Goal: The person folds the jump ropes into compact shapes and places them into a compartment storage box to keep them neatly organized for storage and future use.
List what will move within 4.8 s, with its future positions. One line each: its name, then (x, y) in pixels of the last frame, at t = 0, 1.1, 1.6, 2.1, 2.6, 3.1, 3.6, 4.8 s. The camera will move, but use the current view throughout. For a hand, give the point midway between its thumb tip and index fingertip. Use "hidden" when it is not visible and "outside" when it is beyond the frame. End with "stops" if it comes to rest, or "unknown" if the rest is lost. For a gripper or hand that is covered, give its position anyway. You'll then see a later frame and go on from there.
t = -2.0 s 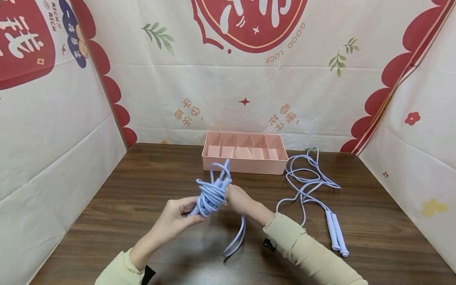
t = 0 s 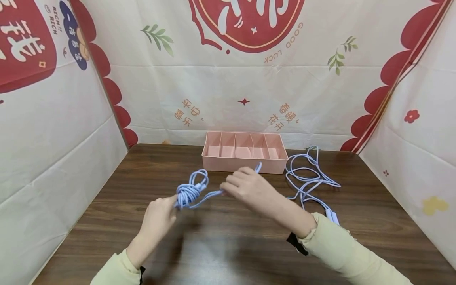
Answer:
light blue jump rope: (188, 194) (220, 223) (202, 195) (196, 192) (199, 195) (199, 198) (207, 207) (212, 196)
left hand: (181, 208) (217, 225) (199, 203) (196, 201) (197, 204) (199, 212) (203, 222) (212, 211)
right hand: (228, 193) (222, 185) (225, 205) (226, 207) (239, 206) (236, 198) (234, 198) (231, 185)

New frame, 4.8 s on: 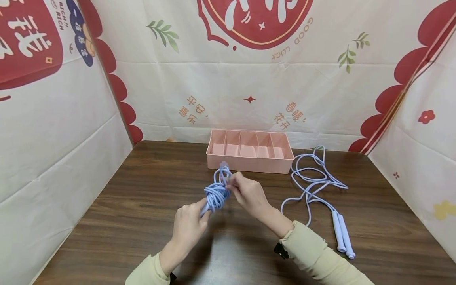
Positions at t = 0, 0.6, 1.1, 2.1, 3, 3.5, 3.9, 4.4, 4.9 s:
left hand: (216, 210) (215, 204) (210, 196) (208, 198) (215, 203) stops
right hand: (235, 185) (232, 180) (234, 171) (230, 185) (231, 194) (229, 193) (226, 192) (227, 192) (224, 196)

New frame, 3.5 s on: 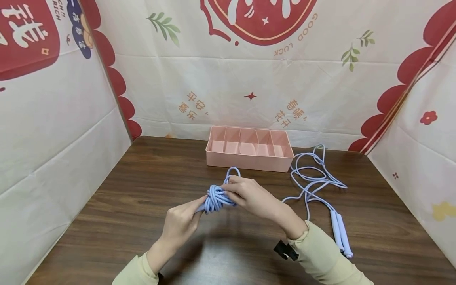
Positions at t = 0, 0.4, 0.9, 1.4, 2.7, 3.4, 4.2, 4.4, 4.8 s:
light blue jump rope: (217, 198) (214, 197) (214, 198) (215, 198) (207, 191) (202, 190) (206, 186) stops
left hand: (212, 202) (212, 199) (212, 201) (213, 202) (202, 196) (199, 196) (209, 190) (214, 196) (213, 203)
right hand: (229, 191) (226, 191) (226, 190) (224, 194) (212, 188) (213, 183) (218, 176) (218, 175) (214, 181)

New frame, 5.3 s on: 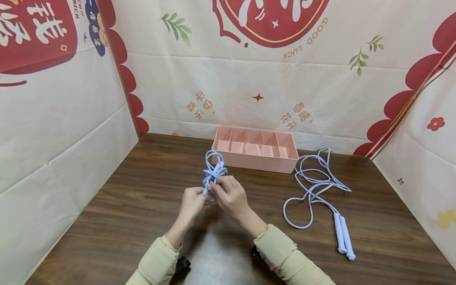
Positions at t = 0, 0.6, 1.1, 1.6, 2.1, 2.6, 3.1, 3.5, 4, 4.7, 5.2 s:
light blue jump rope: (213, 174) (214, 175) (215, 176) (219, 173) (251, 153) (255, 134) (260, 137) (260, 137) (259, 146) (255, 147) (255, 147)
left hand: (220, 194) (225, 193) (226, 193) (230, 190) (253, 163) (258, 143) (263, 132) (263, 134) (265, 135) (263, 148) (267, 162)
right hand: (218, 185) (221, 185) (224, 187) (235, 187) (253, 204) (267, 215) (268, 222) (265, 224) (259, 227) (259, 226) (256, 229)

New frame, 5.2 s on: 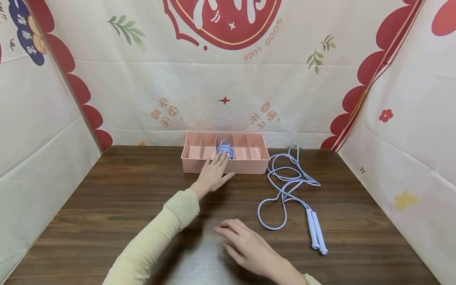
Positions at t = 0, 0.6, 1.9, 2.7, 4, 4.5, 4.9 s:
right hand: (226, 237) (220, 248) (240, 224) (264, 221) (303, 222) (313, 221) (321, 219)

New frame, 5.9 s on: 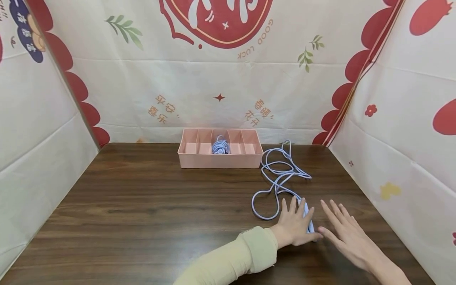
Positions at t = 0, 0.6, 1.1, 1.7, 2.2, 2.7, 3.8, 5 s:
light blue jump rope: (281, 179) (281, 179) (281, 179) (280, 179) (280, 180) (279, 180) (271, 188) (259, 198)
left hand: (327, 222) (326, 216) (318, 214) (314, 215) (306, 212) (302, 210) (259, 210) (237, 239)

